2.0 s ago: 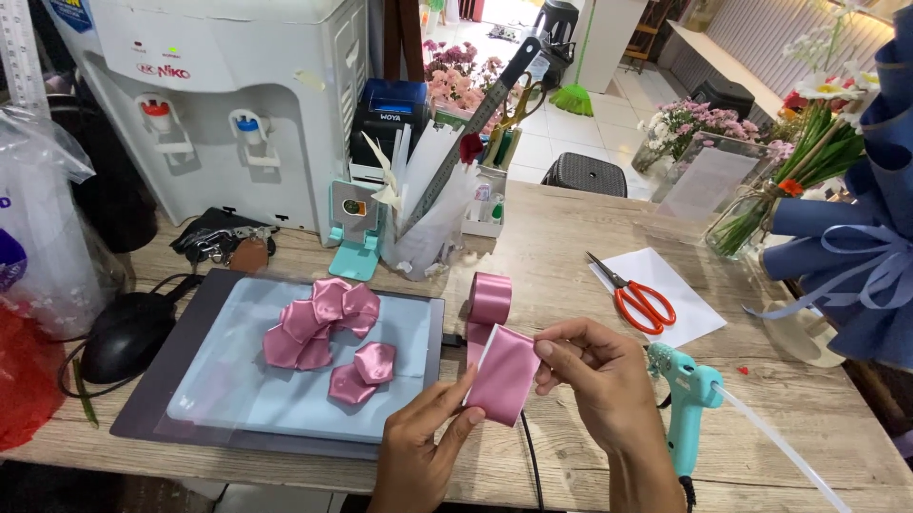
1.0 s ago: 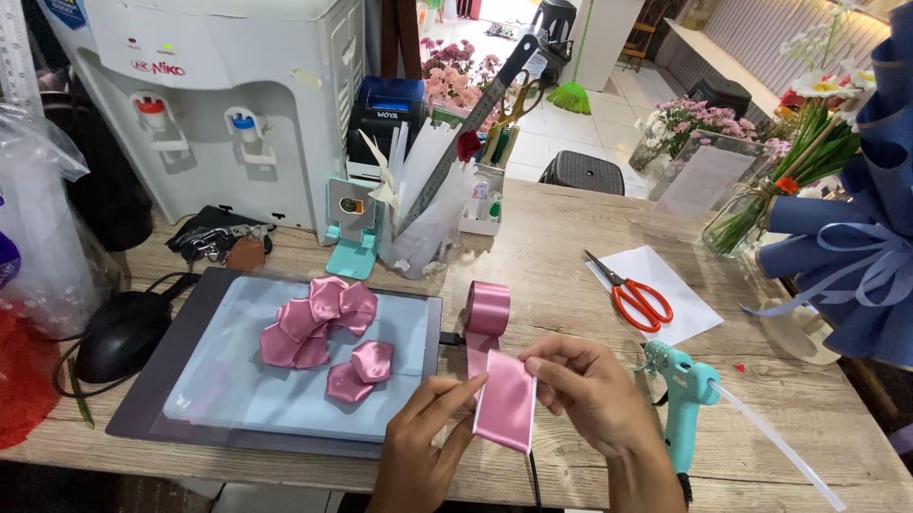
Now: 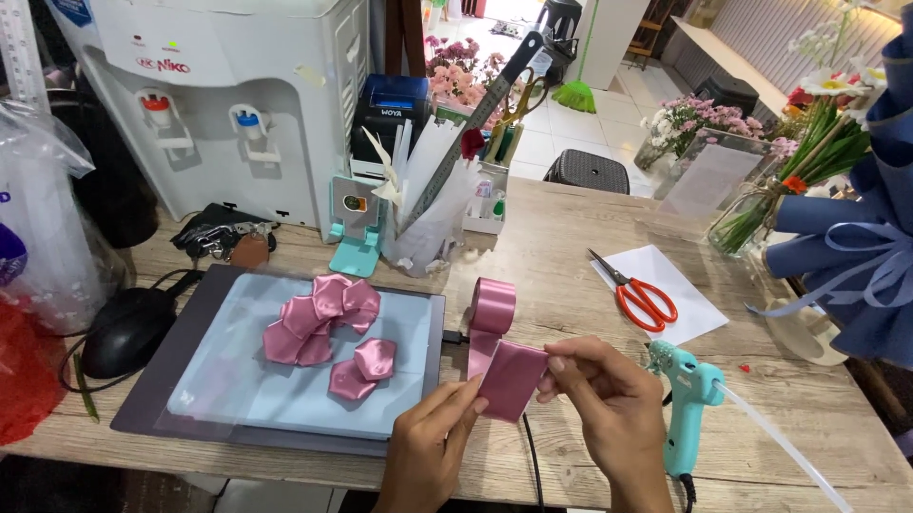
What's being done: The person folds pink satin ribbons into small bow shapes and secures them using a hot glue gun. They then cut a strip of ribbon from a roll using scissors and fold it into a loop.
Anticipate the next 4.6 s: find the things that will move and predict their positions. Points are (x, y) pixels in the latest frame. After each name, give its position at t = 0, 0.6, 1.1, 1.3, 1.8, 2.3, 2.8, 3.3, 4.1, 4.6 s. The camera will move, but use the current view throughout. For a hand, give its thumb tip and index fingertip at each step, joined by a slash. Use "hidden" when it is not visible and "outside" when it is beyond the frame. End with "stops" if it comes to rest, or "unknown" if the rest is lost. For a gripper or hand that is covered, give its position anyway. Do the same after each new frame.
folded pink satin ribbon: (511, 380) (502, 375) (501, 373) (505, 376) (500, 407) (528, 392) (517, 340) (511, 320) (505, 320) (501, 303)
left hand: (482, 405)/(486, 374) (475, 403)/(476, 360) (475, 404)/(474, 359) (483, 413)/(479, 360) (470, 422)/(477, 370) (496, 390)/(504, 376) (492, 362)/(496, 354) (499, 338)/(499, 301) (481, 357)/(493, 327) (505, 278)/(508, 273)
right hand: (553, 362)/(546, 346) (543, 352)/(537, 345) (537, 349)/(533, 338) (539, 349)/(536, 342) (526, 375)/(522, 370) (548, 373)/(540, 388) (541, 319)/(537, 300) (535, 290)/(539, 284) (523, 298)/(527, 301) (514, 285)/(514, 294)

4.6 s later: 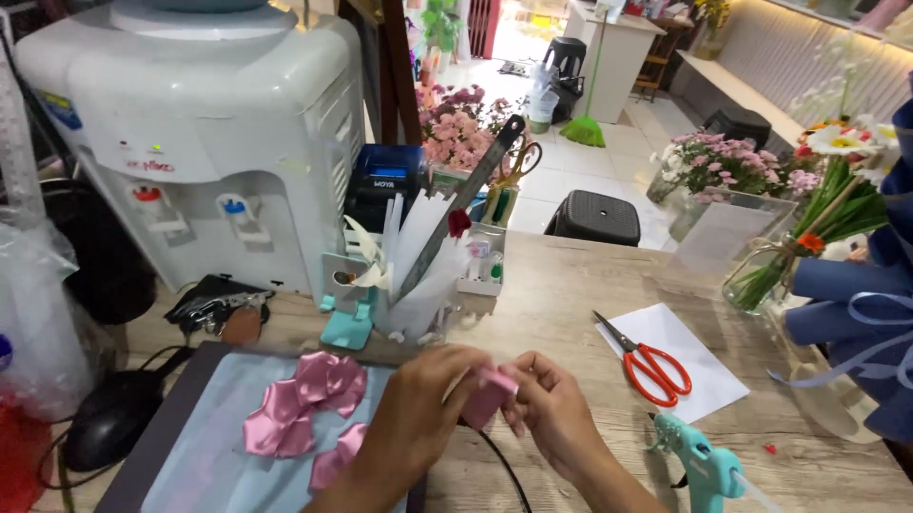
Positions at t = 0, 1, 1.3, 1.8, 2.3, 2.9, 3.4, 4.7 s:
folded pink satin ribbon: (488, 395) (521, 380) (527, 376) (527, 369) (526, 364) (529, 364) (527, 371) (529, 387)
left hand: (488, 374)/(493, 366) (508, 398)/(507, 374) (503, 399)/(504, 366) (495, 384)/(502, 344) (500, 387)/(501, 337) (496, 382)/(501, 336) (491, 387)/(506, 341) (508, 387)/(507, 384)
right hand: (505, 370)/(505, 379) (558, 363)/(553, 365) (562, 363)/(561, 347) (570, 365)/(569, 351) (564, 363)/(562, 353) (577, 357)/(570, 336) (565, 360)/(563, 345) (551, 375)/(538, 398)

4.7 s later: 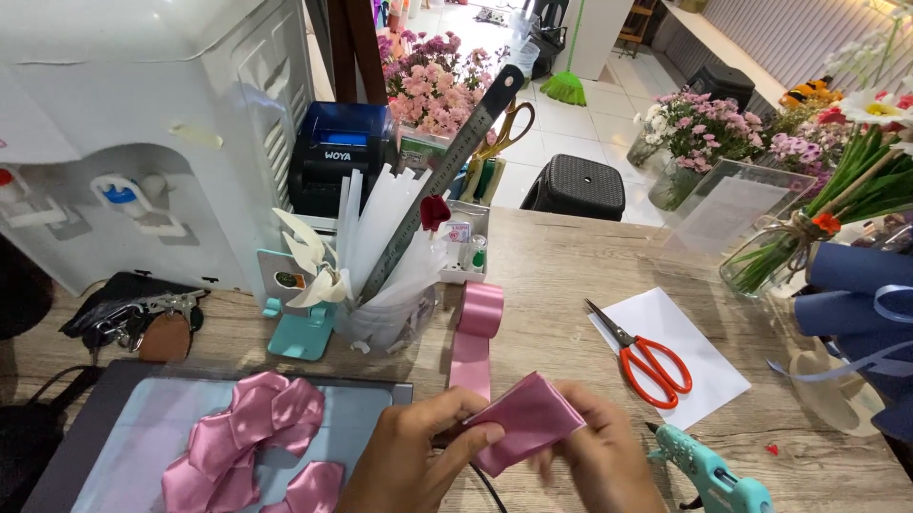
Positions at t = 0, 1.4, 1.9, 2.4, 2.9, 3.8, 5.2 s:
folded pink satin ribbon: (525, 423) (520, 460) (531, 419) (531, 415) (534, 412) (540, 436) (535, 425)
left hand: (500, 430)/(498, 422) (503, 449)/(511, 382) (499, 439)/(498, 420) (513, 454)/(510, 443) (505, 434)/(505, 430) (505, 439)/(502, 419) (518, 474)/(509, 442)
right hand: (550, 405)/(534, 431) (527, 424)/(521, 418) (544, 402)/(522, 410) (567, 385)/(559, 370) (576, 379)/(566, 369) (524, 462)/(536, 470) (565, 385)/(563, 382)

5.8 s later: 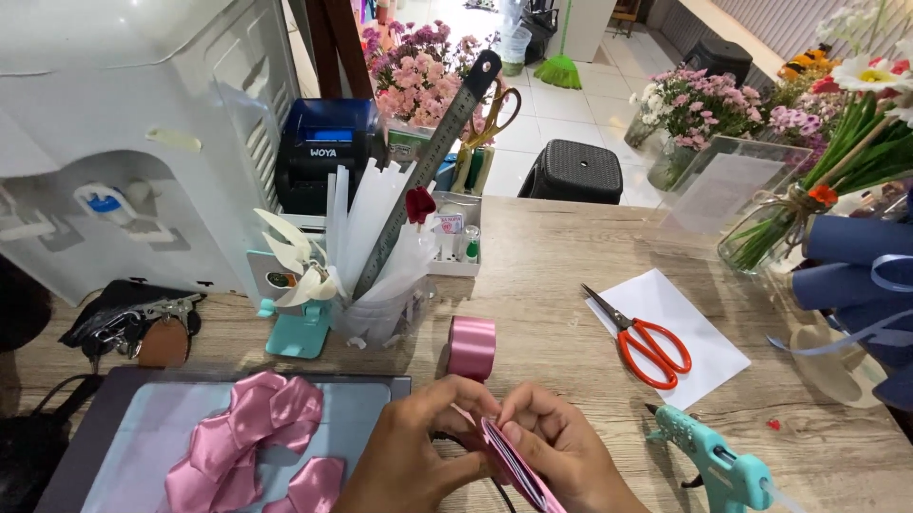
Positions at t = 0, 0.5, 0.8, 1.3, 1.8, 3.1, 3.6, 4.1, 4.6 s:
folded pink satin ribbon: (521, 467) (516, 419) (515, 419) (528, 413) (532, 429) (522, 408) (519, 454) (533, 434) (528, 416)
left hand: (510, 461)/(494, 414) (505, 447)/(486, 427) (508, 450)/(489, 423) (519, 465)/(499, 422) (519, 469)/(508, 436) (507, 448)/(503, 423) (509, 450)/(500, 429) (506, 445)/(497, 418) (512, 446)/(502, 429)
right hand: (505, 427)/(504, 426) (586, 366)/(557, 367) (551, 380)/(545, 380) (562, 373)/(555, 369) (549, 382)/(541, 378) (567, 371)/(561, 385) (512, 410)/(510, 401) (540, 407)/(520, 420) (564, 376)/(552, 393)

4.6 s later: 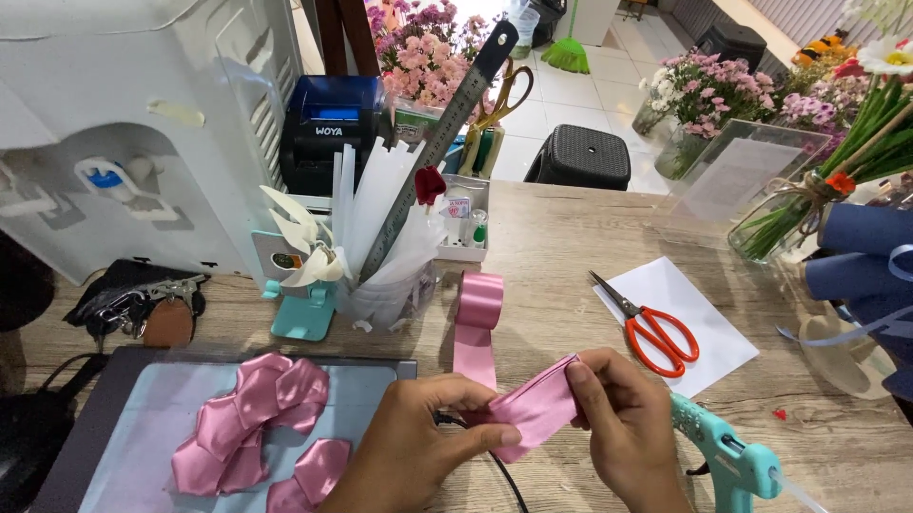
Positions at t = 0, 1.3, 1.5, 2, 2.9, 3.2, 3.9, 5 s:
folded pink satin ribbon: (536, 408) (547, 445) (540, 414) (532, 405) (550, 408) (542, 420) (544, 456) (522, 397)
left hand: (521, 437)/(511, 420) (527, 435)/(514, 411) (516, 425)/(500, 408) (518, 435)/(510, 409) (529, 442)/(518, 423) (531, 449)/(516, 437) (518, 436)/(530, 389) (519, 417)/(515, 399)
right hand: (574, 367)/(560, 384) (511, 404)/(526, 409) (578, 359)/(548, 393) (573, 371)/(560, 385) (570, 358)/(555, 388) (548, 369)/(545, 405) (526, 408)/(506, 436) (552, 375)/(540, 383)

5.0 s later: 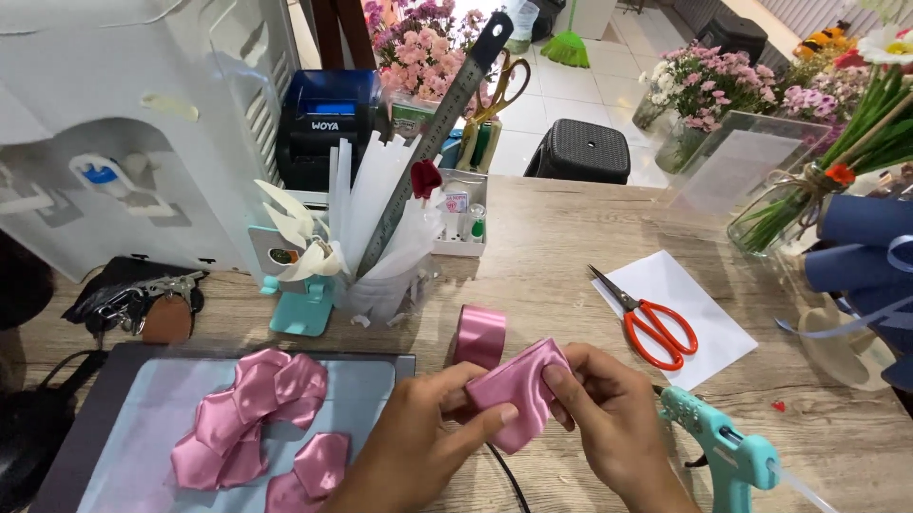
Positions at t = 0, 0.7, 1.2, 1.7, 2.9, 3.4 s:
folded pink satin ribbon: (518, 393) (531, 395) (548, 420) (541, 420) (463, 319) (469, 326)
teal hot glue gun: (725, 446) (725, 446) (727, 453) (852, 455) (801, 398) (801, 398)
red-handled scissors: (648, 321) (648, 321) (648, 321) (648, 321) (613, 367) hidden
left hand: (515, 413)/(511, 395) (505, 415)/(507, 398) (529, 453)/(533, 433) (520, 450)/(526, 430) (436, 352)/(436, 332) (448, 356)/(446, 340)
right hand: (548, 371)/(536, 379) (576, 396)/(566, 379) (709, 490)/(736, 491) (801, 474)/(828, 490) (639, 376)/(601, 397) unknown

